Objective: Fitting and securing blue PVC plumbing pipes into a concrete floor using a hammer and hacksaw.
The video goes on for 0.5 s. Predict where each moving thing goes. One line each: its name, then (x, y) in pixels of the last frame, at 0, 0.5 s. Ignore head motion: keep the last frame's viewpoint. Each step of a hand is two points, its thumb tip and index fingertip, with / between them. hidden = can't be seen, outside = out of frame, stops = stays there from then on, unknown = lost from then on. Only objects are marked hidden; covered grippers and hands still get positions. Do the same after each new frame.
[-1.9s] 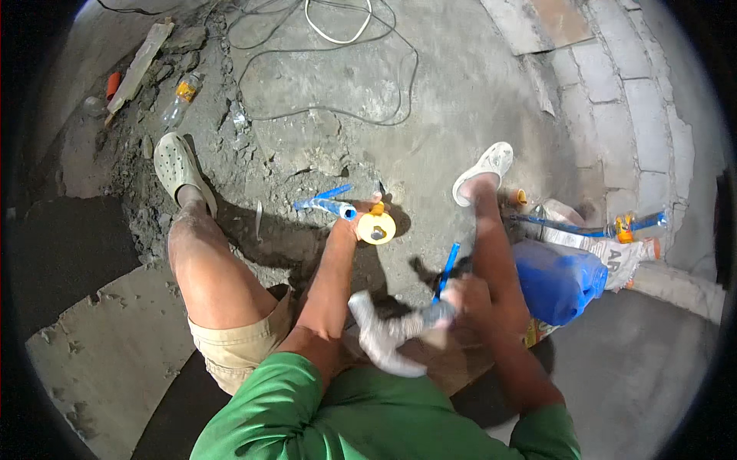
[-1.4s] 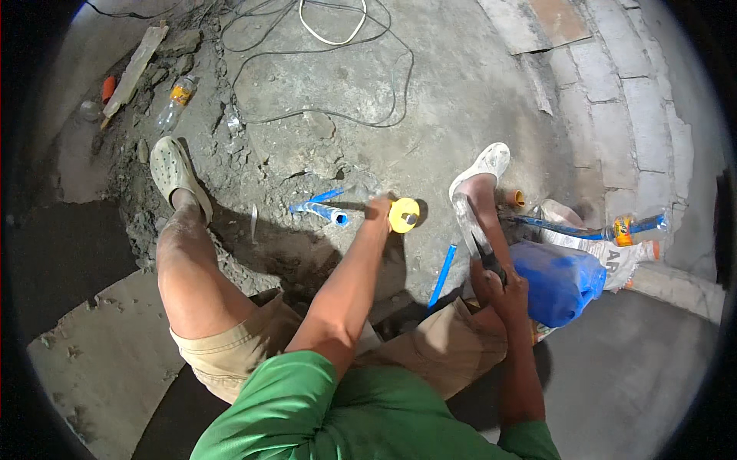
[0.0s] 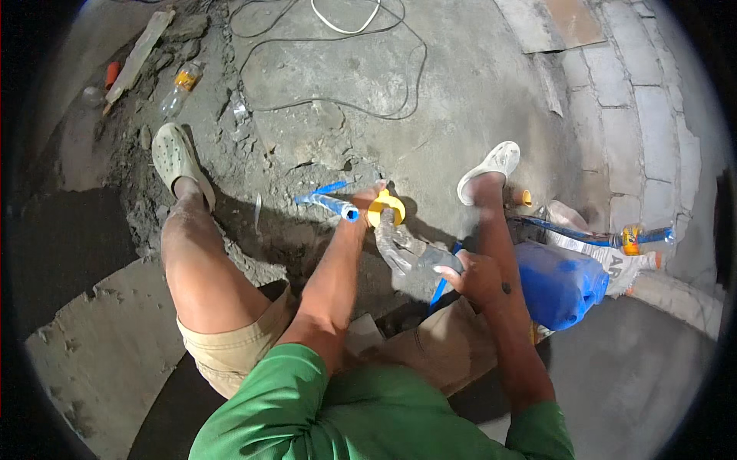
claw hammer with dark grip: (426, 258) (420, 243)
chisel with yellow hand guard: (383, 199) (352, 174)
left hand: (378, 181)/(384, 191) (404, 196)/(407, 197)
right hand: (437, 277)/(459, 268) (473, 277)/(492, 267)

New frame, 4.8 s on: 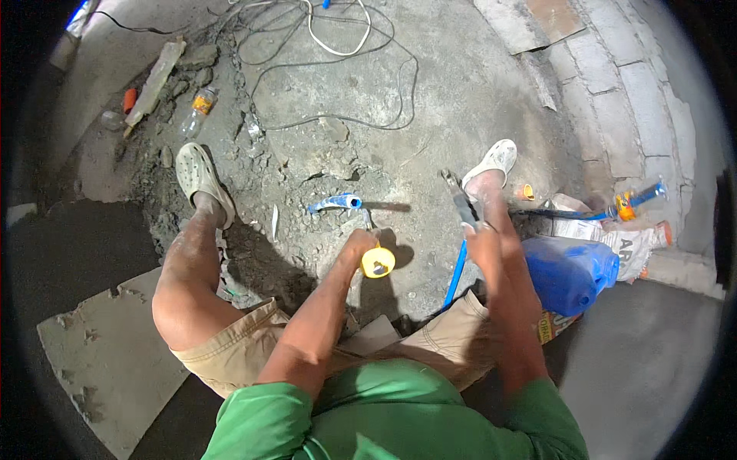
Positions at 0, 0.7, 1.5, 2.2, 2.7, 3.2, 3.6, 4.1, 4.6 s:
claw hammer with dark grip: (464, 209) (428, 223) stops
chisel with yellow hand guard: (373, 244) (382, 266) (342, 252) (351, 251) (363, 222) (360, 221) (350, 246) (358, 233) (351, 243)
left hand: (376, 238)/(367, 245) (347, 297)/(338, 258) (261, 189)/(244, 159) (282, 204)/(260, 167) (275, 209)/(257, 172) (280, 211)/(262, 172) (284, 214)/(272, 169) (301, 208)/(293, 165) (290, 200)/(280, 163)
right hand: (460, 228)/(471, 229) (375, 261)/(374, 265) (331, 252)/(333, 255) (341, 246)/(347, 251) (349, 227)/(349, 232) (359, 209)/(355, 217) (339, 240)/(337, 242) (351, 230)/(350, 232) (348, 237)/(348, 243)

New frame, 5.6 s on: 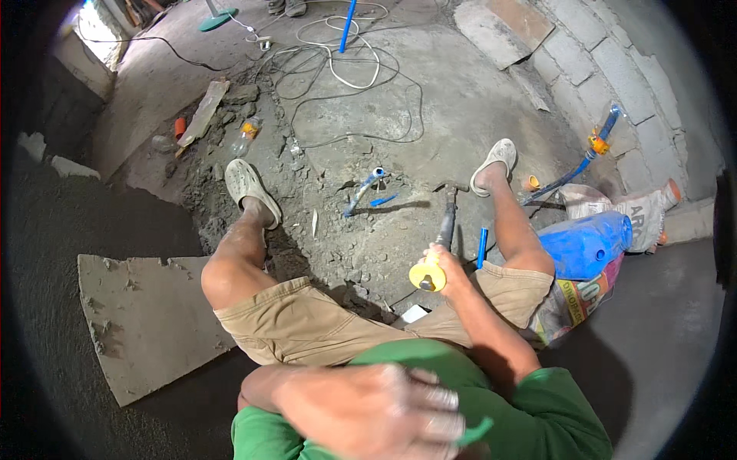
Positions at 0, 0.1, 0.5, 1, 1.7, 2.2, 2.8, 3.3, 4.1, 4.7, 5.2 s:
chisel with yellow hand guard: (432, 262) (442, 259) (435, 268) (430, 287) (433, 286) (483, 256) (488, 238) (487, 240) (452, 255) (393, 243) (395, 220)
left hand: (428, 431)/(438, 422) (408, 363)/(416, 352) (429, 297)/(425, 257) (417, 305)/(431, 266) (414, 294)/(420, 264) (389, 239)/(384, 238) (363, 225)/(361, 214) (356, 254)/(356, 254) (397, 241)/(400, 239) (400, 230)/(403, 236) (395, 210)/(403, 215)
right hand: (432, 245)/(427, 249) (446, 245)/(439, 247) (435, 257)/(423, 256) (420, 272)/(407, 269) (430, 266)/(418, 265) (490, 251)/(476, 251) (495, 240)/(480, 239) (493, 242)/(480, 237) (458, 242)/(444, 244) (451, 227)/(452, 232) (441, 243)/(455, 237)

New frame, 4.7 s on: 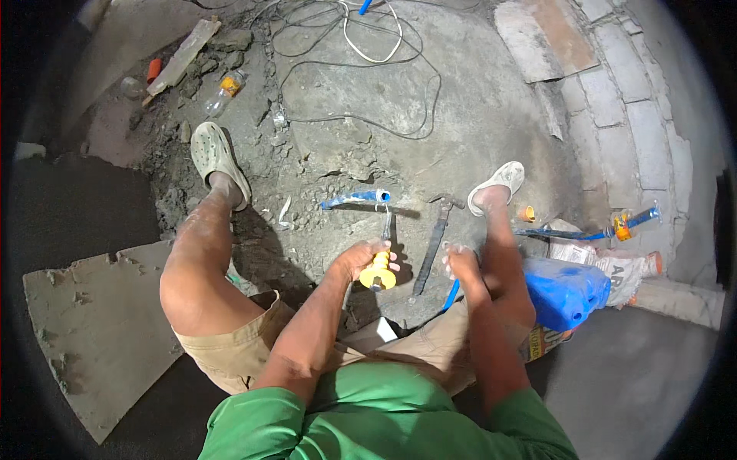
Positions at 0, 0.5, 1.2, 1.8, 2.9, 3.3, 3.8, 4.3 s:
claw hammer with dark grip: (435, 242) (438, 238) (461, 243) (447, 260) (448, 285) (424, 307) (441, 269) (466, 256)
chisel with yellow hand guard: (382, 255) (388, 227) (387, 217) (402, 207) (393, 221) (383, 219) (403, 218) (401, 221)
left hand: (393, 244)/(394, 249) (391, 216)/(398, 223) (391, 203)/(393, 211) (401, 196)/(404, 202) (394, 209)/(400, 212) (389, 207)/(398, 208) (407, 212)/(405, 215) (402, 207)/(403, 216)
right hand: (447, 251)/(445, 254) (429, 256)/(444, 252) (464, 266)/(469, 264) (454, 273)/(465, 265) (472, 288)/(485, 273) (446, 314)/(456, 297) (446, 286)/(462, 276) (472, 262)/(487, 261)

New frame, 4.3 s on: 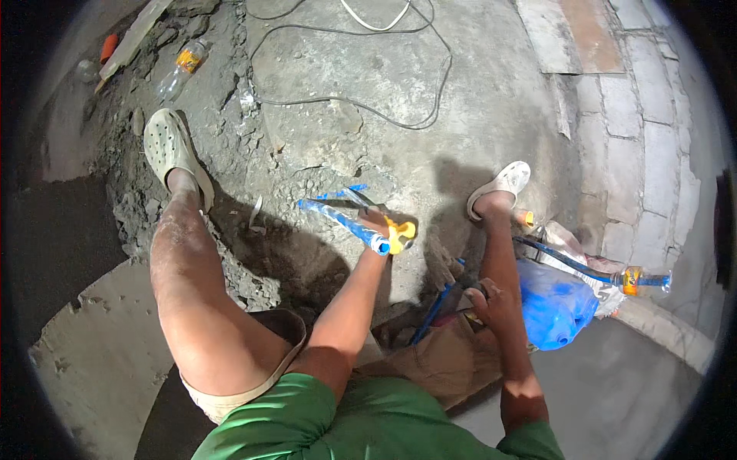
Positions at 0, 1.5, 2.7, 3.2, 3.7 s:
claw hammer with dark grip: (458, 285) (440, 219) stops
chisel with yellow hand guard: (383, 222) (359, 180) (395, 227) (390, 214) (395, 213)
left hand: (385, 206)/(386, 216) (366, 176)/(366, 180) (392, 220)/(399, 226) (388, 197)/(395, 205) (403, 224)/(396, 221)
right hand: (465, 293)/(479, 287) (464, 244)/(466, 244) (404, 239)/(410, 236) (400, 218)/(395, 213) (396, 223)/(409, 209)

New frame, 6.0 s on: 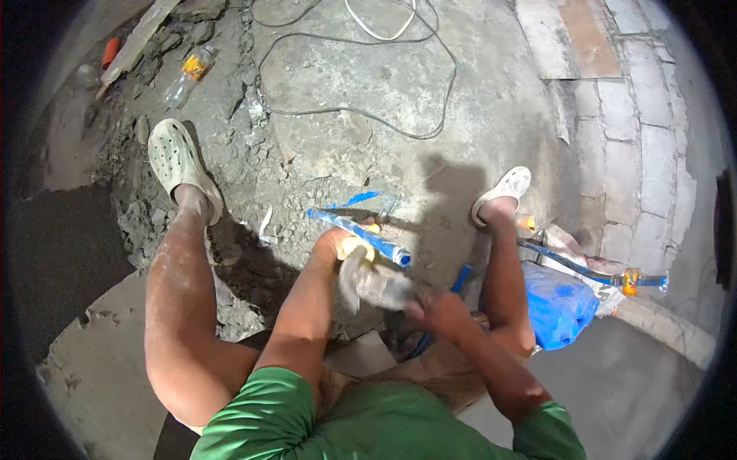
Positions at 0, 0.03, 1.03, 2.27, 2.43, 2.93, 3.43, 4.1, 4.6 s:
claw hammer with dark grip: (397, 294) (397, 290) (419, 289) (613, 251) (657, 291) (503, 243) (458, 230) hidden (517, 219)
chisel with yellow hand guard: (368, 231) (368, 228) (389, 225) (169, 299) (134, 270) (238, 245) (161, 243) (158, 272) (184, 268)
left hand: (373, 228)/(376, 233) (372, 227)/(375, 231) (389, 213)/(394, 221) (157, 292)/(174, 268) (114, 252)/(139, 246) (218, 222)/(240, 221) (148, 224)/(170, 225) (141, 248)/(161, 248) (172, 241)/(182, 239)
right hand: (408, 312)/(423, 304) (407, 311)/(421, 301) (424, 307)/(437, 295) (600, 265)/(567, 257) (614, 277)/(588, 244) (495, 239)/(476, 259) (453, 223)/(475, 224) unknown

